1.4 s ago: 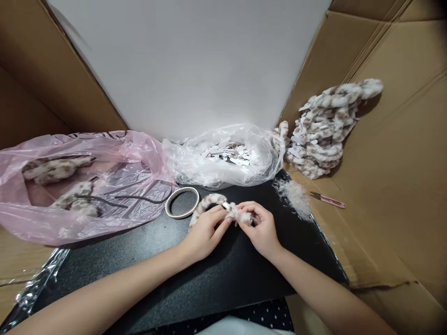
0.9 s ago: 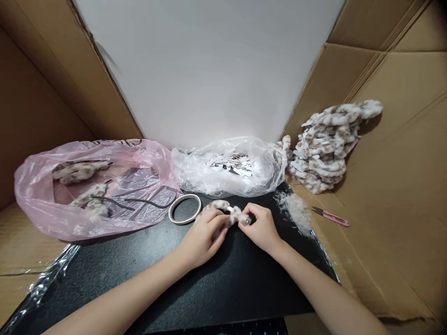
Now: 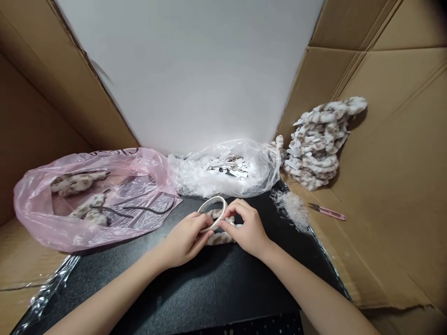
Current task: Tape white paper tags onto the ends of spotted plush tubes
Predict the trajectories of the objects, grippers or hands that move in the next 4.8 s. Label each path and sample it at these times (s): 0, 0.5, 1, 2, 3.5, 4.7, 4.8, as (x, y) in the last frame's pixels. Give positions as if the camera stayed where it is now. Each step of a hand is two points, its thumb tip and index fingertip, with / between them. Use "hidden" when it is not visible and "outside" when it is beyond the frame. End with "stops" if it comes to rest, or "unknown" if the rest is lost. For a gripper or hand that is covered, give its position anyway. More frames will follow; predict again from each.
spotted plush tube with white tag: (219, 234) (219, 234) (219, 234) (219, 234) (218, 231) (221, 219) (221, 220)
roll of white tape: (212, 213) (194, 208) (189, 206) (178, 210) (173, 207) stops
strip of white tape: hidden (216, 224) (257, 191) (247, 208) (228, 198) (221, 268) (227, 252)
left hand: (209, 231)/(209, 234) (192, 218)/(184, 227) (191, 217)/(182, 228) (181, 215)/(173, 222) (221, 233)/(221, 239) (224, 224)/(223, 227) (224, 227)/(225, 227)
right hand: (218, 221)/(225, 222) (222, 238)/(236, 239) (245, 199)/(250, 195) (260, 225)/(252, 208) (227, 241)/(234, 195) (221, 242)/(219, 253) (221, 239)/(218, 249)

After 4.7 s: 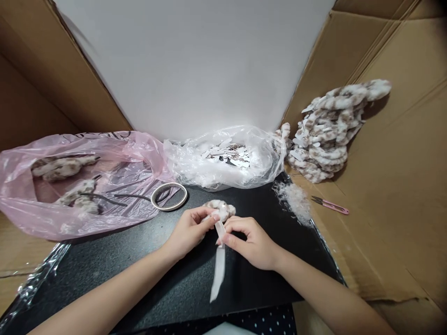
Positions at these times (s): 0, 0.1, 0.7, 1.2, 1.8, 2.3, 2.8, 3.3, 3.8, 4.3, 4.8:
spotted plush tube with white tag: (221, 210) (221, 211) (219, 211) (220, 216) (230, 239) (223, 228) (231, 241) (229, 233) (229, 234) (232, 235) (234, 237)
strip of white tape: (220, 261) (227, 244) (227, 247) (226, 246) (211, 260) (223, 227) (224, 224) stops
left hand: (223, 216)/(223, 218) (224, 218)/(224, 219) (225, 224)/(230, 225) (220, 217)/(223, 220) (223, 245)/(233, 242) (223, 248)/(234, 244) (227, 255)/(239, 252) (224, 237)/(231, 238) (223, 235)/(228, 237) (225, 239)/(231, 237) (219, 240)/(230, 235)
right hand: (220, 235)/(218, 246) (220, 232)/(217, 241) (223, 223)/(222, 238) (220, 229)/(222, 239) (229, 227)/(224, 231) (227, 227)/(223, 227) (221, 239)/(219, 232) (221, 226)/(227, 211) (221, 227)/(227, 215) (226, 228)/(227, 215) (232, 231)/(226, 218)

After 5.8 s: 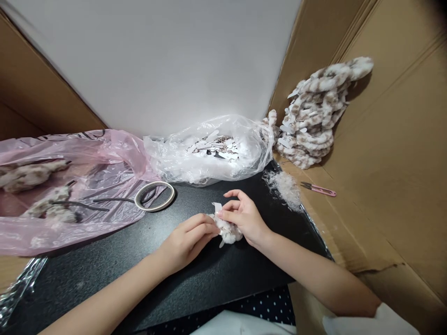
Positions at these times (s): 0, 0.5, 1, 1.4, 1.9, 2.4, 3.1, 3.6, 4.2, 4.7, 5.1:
spotted plush tube with white tag: (225, 229) (223, 225) (220, 225) (213, 219) (208, 226) (205, 222) (207, 214) (210, 224) (212, 223) (211, 214) (213, 213)
strip of white tape: (218, 209) (215, 207) (215, 209) (215, 213) (211, 226) (212, 229) (204, 234) (218, 223) (213, 223) (211, 216) (214, 208)
left hand: (212, 233)/(221, 235) (215, 224)/(218, 229) (216, 227)/(214, 233) (216, 224)/(204, 223) (211, 224)/(203, 216) (209, 221)/(201, 213) (207, 220)/(202, 217) (212, 251)/(218, 257) (214, 258)/(218, 261) (214, 243)/(214, 252) (212, 229)/(215, 231)
right hand: (215, 216)/(225, 199) (216, 218)/(224, 206) (215, 221)/(224, 213) (214, 225)/(221, 220) (218, 236)/(210, 249) (216, 229)/(212, 239) (226, 220)/(222, 213) (216, 221)/(213, 226) (211, 231)/(215, 234) (210, 224)/(215, 227) (212, 218)/(213, 222)

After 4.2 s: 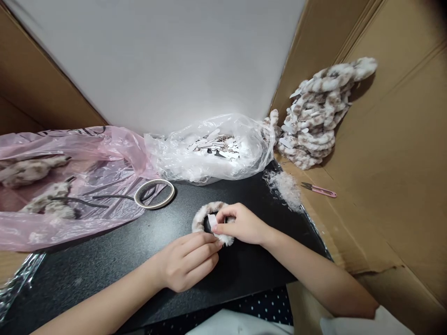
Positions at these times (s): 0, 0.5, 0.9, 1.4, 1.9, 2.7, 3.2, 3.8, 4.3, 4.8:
spotted plush tube with white tag: (212, 221) (210, 213) (212, 212) (211, 210) (209, 211) (209, 213) (212, 209) (213, 211) (210, 217) (214, 218)
strip of white tape: (212, 221) (211, 215) (214, 207) (210, 215) (206, 222) (214, 206) (213, 219) (212, 206) (211, 210) (214, 218)
left hand: (213, 257)/(217, 260) (213, 242)/(213, 251) (212, 228)/(214, 230) (217, 225)/(210, 230) (215, 223)/(216, 222) (214, 232)/(219, 234) (216, 225)/(218, 230) (215, 220)/(213, 219) (214, 217)/(213, 223) (213, 224)/(211, 230)
right hand: (211, 230)/(215, 233) (210, 223)/(214, 225) (212, 216)/(213, 220) (211, 221)/(213, 225) (212, 222)/(206, 227) (213, 214)/(214, 216) (216, 214)/(211, 215) (215, 220)/(216, 218) (215, 221)/(213, 223) (216, 225)/(221, 223)

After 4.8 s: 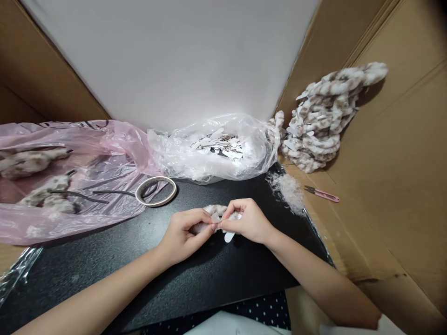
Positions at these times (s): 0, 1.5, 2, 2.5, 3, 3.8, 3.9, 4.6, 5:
spotted plush tube with white tag: (217, 218) (211, 230) (211, 237) (212, 240) (219, 255) (220, 230) (223, 227) (214, 220) (212, 221)
strip of white tape: (216, 219) (213, 214) (214, 219) (214, 219) (219, 223) (220, 214) (221, 214) (216, 225) (216, 231)
left hand: (215, 224)/(212, 230) (217, 220)/(214, 228) (220, 226)/(215, 232) (217, 225)/(214, 228) (214, 226)/(219, 227) (214, 226)/(221, 219) (210, 225)/(222, 218) (214, 226)/(215, 228) (213, 221)/(211, 226)
right hand: (218, 226)/(223, 224) (219, 222)/(219, 223) (220, 224)/(224, 223) (219, 224)/(219, 224) (219, 221)/(224, 220) (217, 219)/(221, 220) (220, 216)/(223, 220) (224, 227)/(221, 237) (220, 236)/(221, 248)

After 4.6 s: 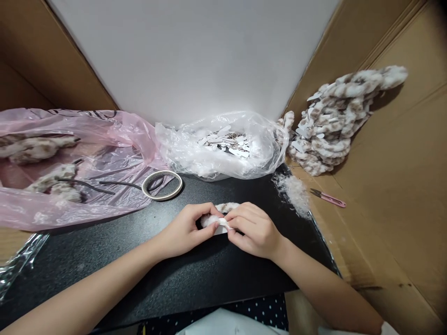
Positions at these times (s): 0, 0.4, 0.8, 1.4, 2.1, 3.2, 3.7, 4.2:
spotted plush tube with white tag: (221, 218) (219, 218) (223, 218) (225, 219) (225, 210) (222, 210) (225, 214) (227, 215)
left hand: (220, 223)/(221, 225) (220, 218)/(216, 223) (218, 230)/(218, 236) (219, 233)/(218, 242) (219, 228)/(227, 210) (221, 230)/(215, 236) (225, 229)/(220, 233) (219, 227)/(224, 224)
right hand: (231, 225)/(227, 235) (227, 234)/(227, 245) (228, 222)/(229, 227) (222, 230)/(232, 226) (229, 227)/(233, 232) (225, 232)/(230, 236) (223, 242)/(231, 240) (222, 226)/(233, 244)

